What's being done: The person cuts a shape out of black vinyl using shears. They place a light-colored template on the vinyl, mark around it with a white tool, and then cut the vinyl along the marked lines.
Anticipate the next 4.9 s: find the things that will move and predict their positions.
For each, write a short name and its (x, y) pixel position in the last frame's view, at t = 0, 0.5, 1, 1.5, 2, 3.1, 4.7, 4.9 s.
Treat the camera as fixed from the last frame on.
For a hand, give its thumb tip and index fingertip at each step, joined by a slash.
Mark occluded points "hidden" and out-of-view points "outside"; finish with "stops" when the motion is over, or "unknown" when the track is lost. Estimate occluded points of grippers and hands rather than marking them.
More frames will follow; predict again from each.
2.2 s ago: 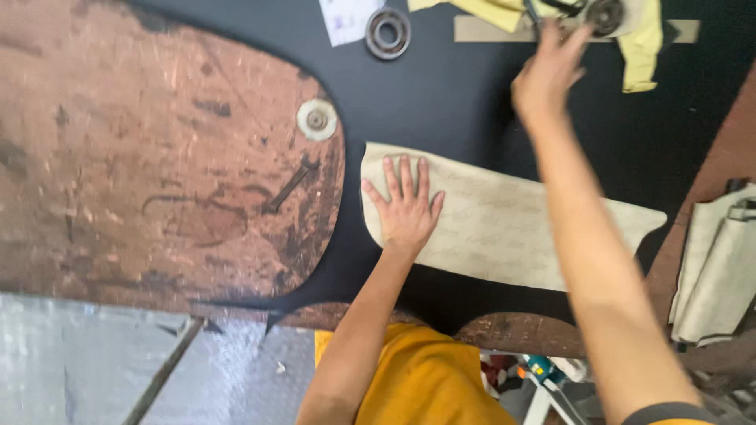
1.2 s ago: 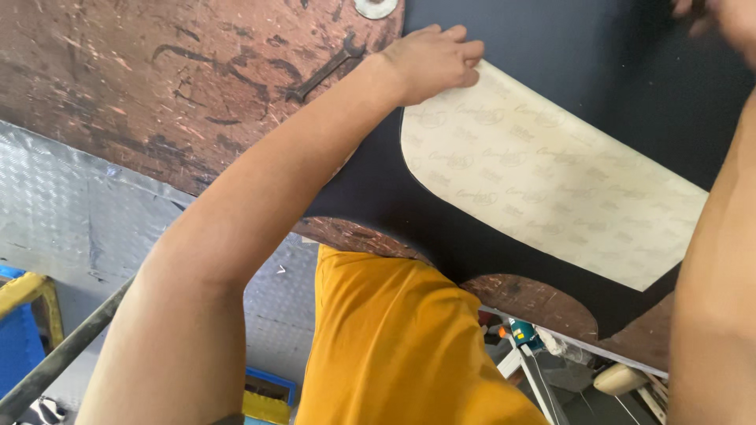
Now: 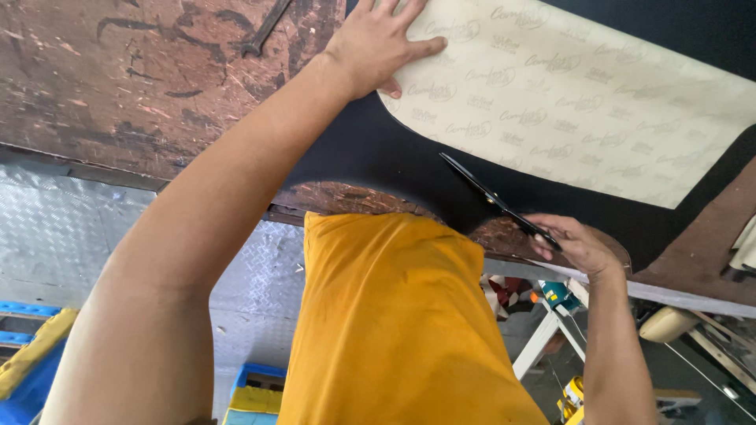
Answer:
black tailor's shears: (501, 205) (492, 185) (481, 176) (476, 172) (464, 172) (428, 184) (404, 179) (401, 183)
cut black vinyl panel with cream backing: (567, 104) (558, 109) (556, 110) (552, 108) (551, 109) (531, 110) (529, 119) (524, 109)
left hand: (390, 96)/(445, 37) (386, 98)/(447, 38) (389, 100)/(450, 43) (388, 104)/(449, 43) (389, 105)/(450, 44) (389, 66)/(440, 51) (435, 44)/(421, 32) (417, 46)/(440, 41)
right hand: (539, 238)/(521, 220) (534, 219)/(510, 201) (527, 209)/(503, 189) (520, 205)/(498, 185) (499, 200)/(483, 190) (454, 222)/(443, 204) (417, 228)/(409, 208) (413, 234)/(407, 213)

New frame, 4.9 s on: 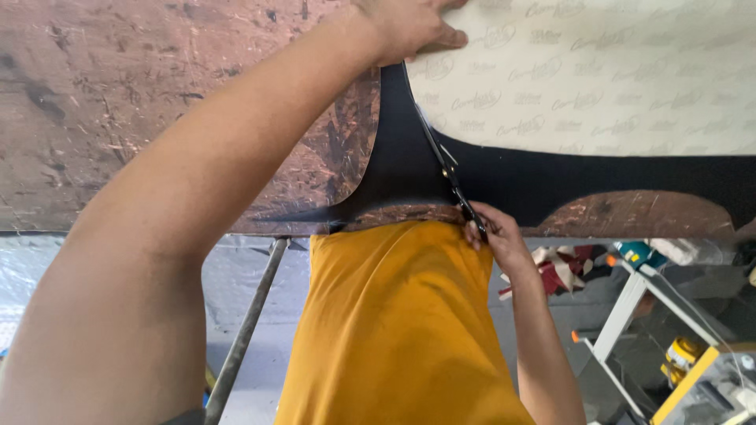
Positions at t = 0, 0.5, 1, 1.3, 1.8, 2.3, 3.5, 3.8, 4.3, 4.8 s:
black tailor's shears: (451, 177) (448, 171) (441, 167) (438, 168) (430, 160) (431, 161) (395, 183) (429, 212) (573, 237) outside
cut black vinyl panel with cream backing: (579, 76) (580, 77) (576, 88) (574, 94) (570, 93) (567, 97) (569, 99) (589, 101) (600, 99) (661, 89)
right hand: (474, 225)/(463, 205) (462, 219)/(454, 202) (455, 219)/(444, 198) (447, 216)/(440, 199) (439, 209)/(432, 191) (444, 209)/(429, 195) (427, 221)/(419, 195) (457, 259)/(449, 235) (554, 280)/(541, 261) (743, 276)/(729, 257)

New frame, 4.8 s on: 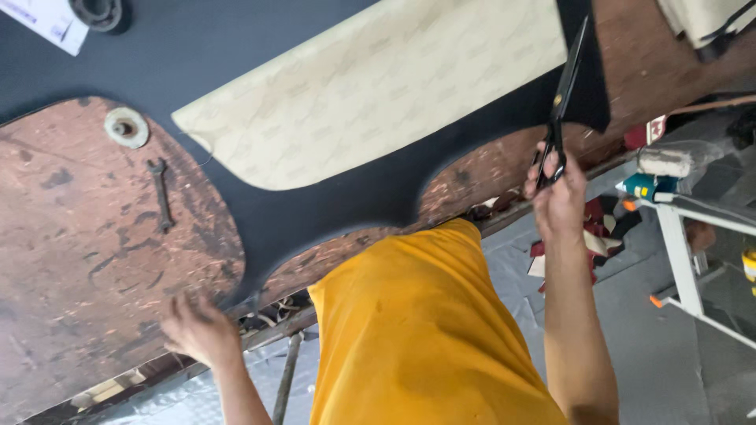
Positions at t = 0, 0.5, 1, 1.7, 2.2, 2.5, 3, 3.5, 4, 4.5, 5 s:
black tailor's shears: (558, 112) (592, 1) stops
cut black vinyl panel with cream backing: (384, 89) (383, 79) (379, 63) (393, 63) (353, 16) (349, 30) (340, 44) (351, 46) (366, 31) (297, 43) (377, 40)
left hand: (212, 284)/(193, 280) (407, 150)/(395, 127) (397, 144)/(387, 119) (353, 91)/(348, 91) outside (335, 99)/(302, 83) (260, 121)/(223, 116) (330, 45)/(298, 24) (313, 46)/(282, 19) (345, 56)/(308, 37) (435, 94)/(419, 57)
right hand: (554, 156)/(542, 148) (591, 53)/(606, 26) (510, 77)/(506, 42) (532, 11)/outside (447, 45)/(426, 9) outside (488, 10)/outside outside outside (466, 98)/(469, 80) outside

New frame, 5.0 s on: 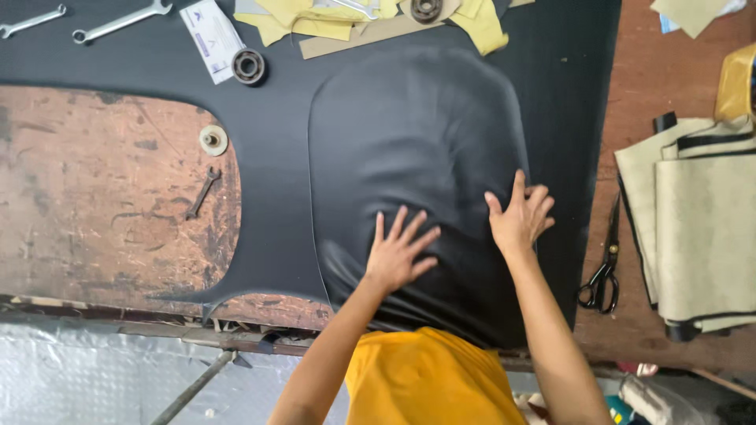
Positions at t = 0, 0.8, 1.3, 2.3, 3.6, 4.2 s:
cut black vinyl panel with cream backing: (419, 195) (425, 185) (434, 181) (429, 186) (430, 209) (431, 207)
white marking pencil: hidden hidden hidden (661, 194) (446, 276) (451, 271)
left hand: (436, 263)/(439, 230) (435, 244)/(431, 208) (432, 240)/(435, 214) (435, 239)/(433, 211) (436, 233)/(442, 209) (438, 237)/(442, 208)
right hand: (487, 197)/(519, 169) outside/(754, 171) outside (668, 232)/(677, 209) (439, 269)/(439, 268) (443, 268)/(442, 263)

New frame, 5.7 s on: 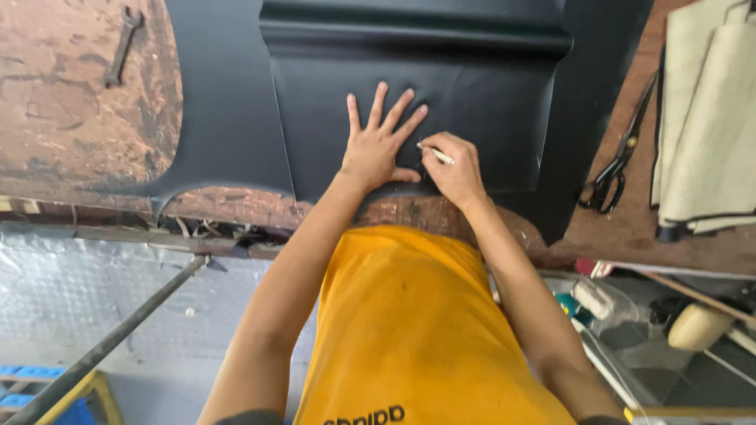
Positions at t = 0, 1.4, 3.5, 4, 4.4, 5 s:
cut black vinyl panel with cream backing: (413, 94) (418, 80) outside (316, 39) (331, 43) outside
white marking pencil: (436, 153) (555, 174) hidden (441, 80) (481, 10) (642, 2)
left hand: (418, 181)/(425, 108) (324, 155)/(303, 127) (276, 91)/(243, 57) (202, 45)/(155, 34) (203, 67)/(159, 45) outside
right hand: (426, 149)/(425, 145) (543, 167)/(565, 153) outside (421, 96)/(412, 69) (462, 24)/outside outside

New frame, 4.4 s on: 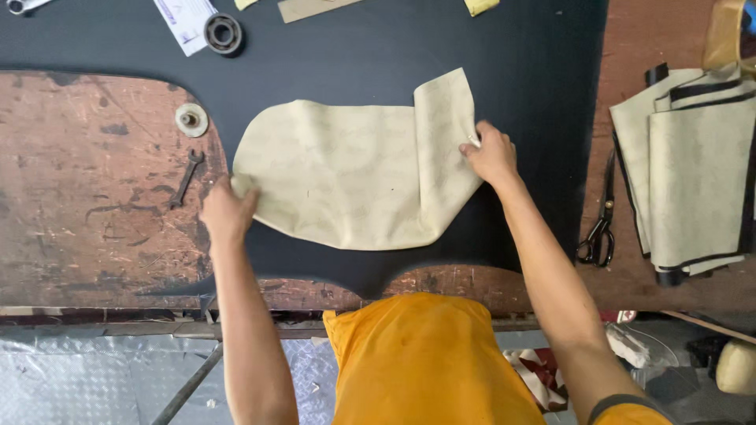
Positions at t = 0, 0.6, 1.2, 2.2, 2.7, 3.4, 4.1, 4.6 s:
cut black vinyl panel with cream backing: (360, 168) (412, 116) (412, 155) (419, 155) (405, 170) (407, 170) (409, 174) (411, 176)
white marking pencil: (475, 139) (595, 137) (578, 194) (582, 173) (569, 194) (563, 192) (566, 196) (569, 201)
left hand: (258, 190)/(224, 176) (236, 136)/(233, 140) (269, 245)/(246, 222) (307, 233)/(264, 203) (280, 238)/(266, 226) (265, 235)/(251, 227) stops
right hand: (462, 150)/(479, 129) (566, 94)/(578, 99) (554, 192)/(560, 186) (555, 171)/(560, 170) (547, 188)/(559, 192) stops

